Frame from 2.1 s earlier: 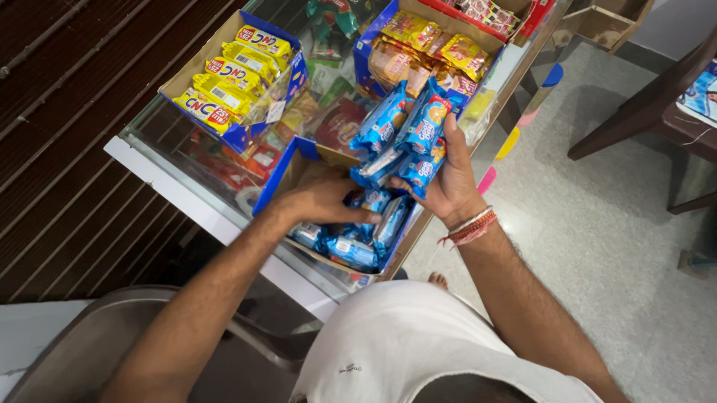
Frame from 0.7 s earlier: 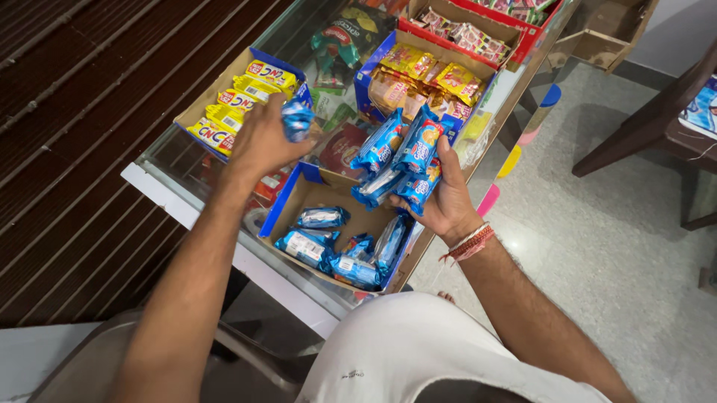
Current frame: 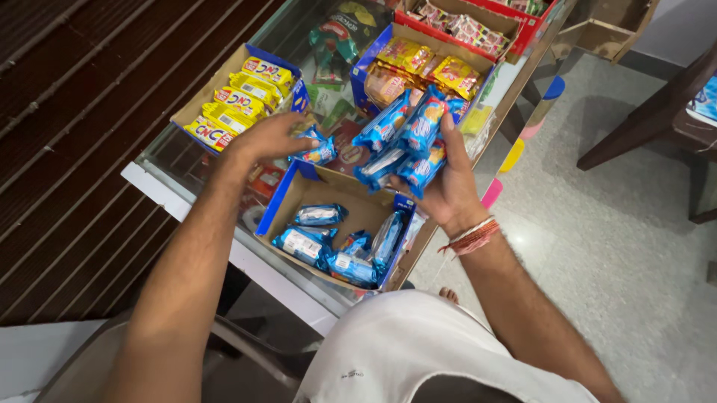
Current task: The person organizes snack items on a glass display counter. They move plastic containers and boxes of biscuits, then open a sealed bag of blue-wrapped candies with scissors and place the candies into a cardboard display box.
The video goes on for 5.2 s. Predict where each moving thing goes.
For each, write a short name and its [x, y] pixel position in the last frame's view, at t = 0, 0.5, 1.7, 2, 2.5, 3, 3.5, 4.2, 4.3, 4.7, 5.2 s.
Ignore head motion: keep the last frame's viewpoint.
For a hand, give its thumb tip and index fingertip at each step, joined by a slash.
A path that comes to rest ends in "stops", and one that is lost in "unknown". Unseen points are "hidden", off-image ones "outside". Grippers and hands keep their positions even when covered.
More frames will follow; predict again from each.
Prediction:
large bunch of blue biscuit packets: [404, 141] [351, 123] [346, 141] stops
small bunch of blue biscuit packets: [315, 148] [285, 140] stops
handful of blue biscuit packets: [309, 233] [309, 233] [309, 233] [302, 233] [304, 215] [315, 217] [317, 225] [240, 169] [257, 172] [269, 174] [264, 165]
handful of blue biscuit packets: [353, 262] [353, 262] [353, 262] [331, 263] [338, 248] [337, 243] [341, 253] [347, 251] [345, 252] [345, 239] [318, 92]
left hand: [313, 147]/[304, 121] [306, 161]/[302, 134] [311, 259]/[322, 205] [300, 273]/[331, 214] [305, 253]/[327, 210] [303, 229]/[321, 210] [305, 238]/[323, 217] [255, 182]/[245, 155] [264, 187]/[264, 170] [278, 193]/[262, 163] [262, 181]/[244, 155]
right hand: [450, 116]/[408, 117] [329, 107]/[335, 103] [348, 243]/[332, 214] [352, 291]/[329, 248] [356, 261]/[346, 226] [348, 270]/[350, 228] [354, 253]/[354, 241] [360, 240]/[351, 234] [361, 241]/[351, 234] [360, 237]/[347, 223] [324, 117]/[322, 76]

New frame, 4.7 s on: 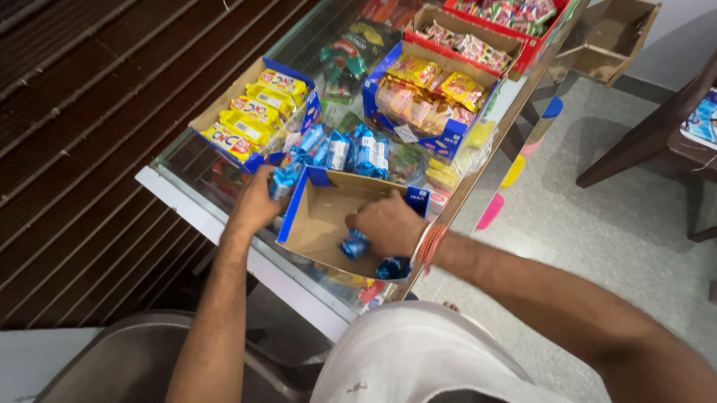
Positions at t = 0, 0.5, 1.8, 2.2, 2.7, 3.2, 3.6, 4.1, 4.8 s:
blue cardboard display box: [351, 224] [351, 224] [351, 224] [347, 216] [352, 220] [384, 190] [601, 134] [688, 214] [368, 293]
handful of blue biscuit packets: [356, 242] [335, 101] [307, 138] stops
pair of blue biscuit packets: [395, 263] [395, 263] [404, 219] [399, 215] [356, 205] [266, 170] [319, 184] [336, 191] [322, 193]
left hand: [290, 200]/[275, 171] [276, 187]/[260, 162] [402, 241]/[391, 185] [397, 237]/[386, 186] [366, 206]/[361, 180] [269, 172]/[249, 151] [339, 206]/[334, 175] [364, 218]/[354, 177] [286, 206]/[289, 197]
right hand: [371, 242]/[357, 228] [339, 125]/[338, 88] [399, 190]/[390, 164] [439, 218]/[410, 207] [421, 241]/[411, 233] [473, 239]/[469, 210] [683, 210]/[650, 208] [703, 290]/[673, 266] [457, 350]/[451, 301]

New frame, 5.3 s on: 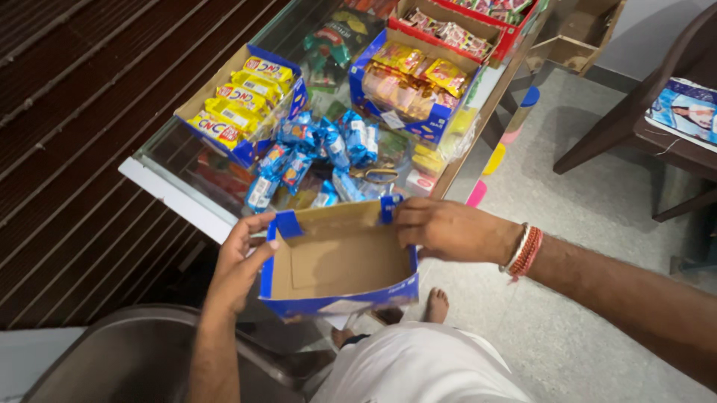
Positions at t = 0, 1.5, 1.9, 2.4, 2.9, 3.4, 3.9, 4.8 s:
left hand: [279, 246]/[276, 217] outside outside outside unknown
right hand: [420, 264]/[404, 243] outside outside outside unknown

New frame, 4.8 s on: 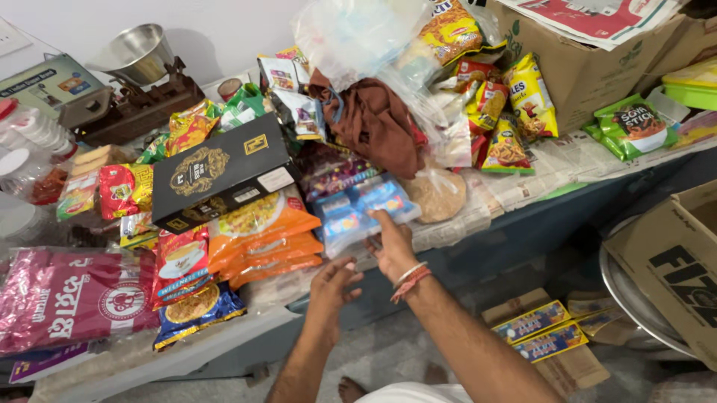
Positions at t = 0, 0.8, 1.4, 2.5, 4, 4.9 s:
clear plastic bag of blue packets: [364, 213] [384, 260] [407, 297] outside outside hidden
left hand: [349, 267]/[353, 260] [339, 259]/[359, 252] [347, 286]/[372, 278] outside unknown
right hand: [373, 212]/[376, 217] [400, 262]/[398, 250] [420, 306]/[422, 272] outside outside outside

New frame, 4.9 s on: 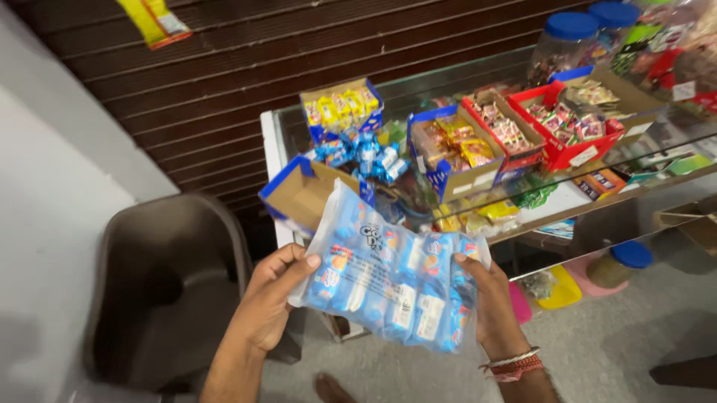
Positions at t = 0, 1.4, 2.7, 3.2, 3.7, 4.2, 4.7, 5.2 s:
clear plastic bag of blue packets: [392, 274] [358, 69] [390, 57] [446, 52] [427, 127] [429, 125] [422, 123] [431, 125]
brass-handled scissors: hidden hidden [443, 186] [469, 175] [406, 156] [382, 167] [373, 171] [372, 149]
left hand: [312, 257]/[316, 267] [348, 20]/[335, 36] outside [423, 22]/[423, 31] [375, 134]/[376, 138] [377, 137]/[379, 136] [374, 126]/[373, 120] [375, 131]/[370, 124]
right hand: [461, 260]/[453, 249] [390, 203]/[393, 186] [431, 208]/[431, 210] [444, 193]/[448, 190] [391, 175]/[393, 177] [373, 184]/[375, 196] [366, 186]/[365, 199] [367, 159]/[366, 178]

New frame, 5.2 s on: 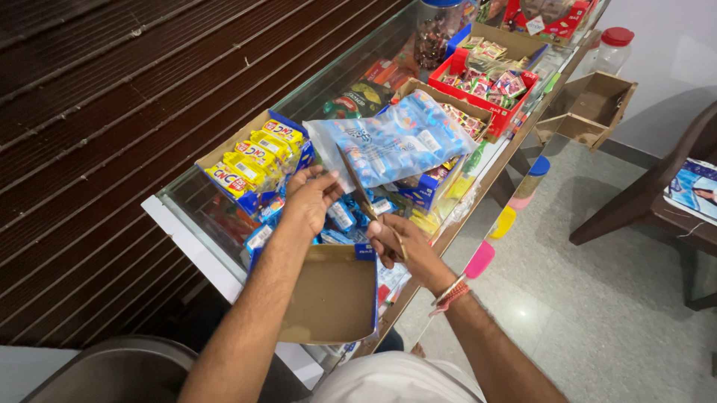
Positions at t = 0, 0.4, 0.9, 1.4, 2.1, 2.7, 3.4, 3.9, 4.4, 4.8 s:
brass-handled scissors: [369, 208] [369, 214] [360, 195] [357, 197] [356, 192] [354, 186] [355, 186] [354, 182] [351, 176] [349, 175]
clear plastic strip: hidden hidden hidden hidden hidden hidden [338, 176] [336, 171] [324, 168] [324, 170]
left hand: [334, 174]/[321, 167] [333, 175]/[324, 169] [335, 179]/[327, 171] [335, 184]/[327, 175] [337, 184]/[337, 176] [338, 186]/[336, 178] [339, 185]/[341, 178] [330, 172]/[332, 175] [316, 172]/[332, 165] [315, 173]/[332, 168]
right hand: [372, 225]/[378, 244] [368, 232]/[377, 246] [358, 208]/[362, 224] [356, 211]/[362, 225] [354, 207]/[358, 221] [352, 199]/[356, 215] [354, 197]/[354, 209] [352, 194]/[355, 209] [350, 185]/[346, 201] [342, 182]/[346, 201]

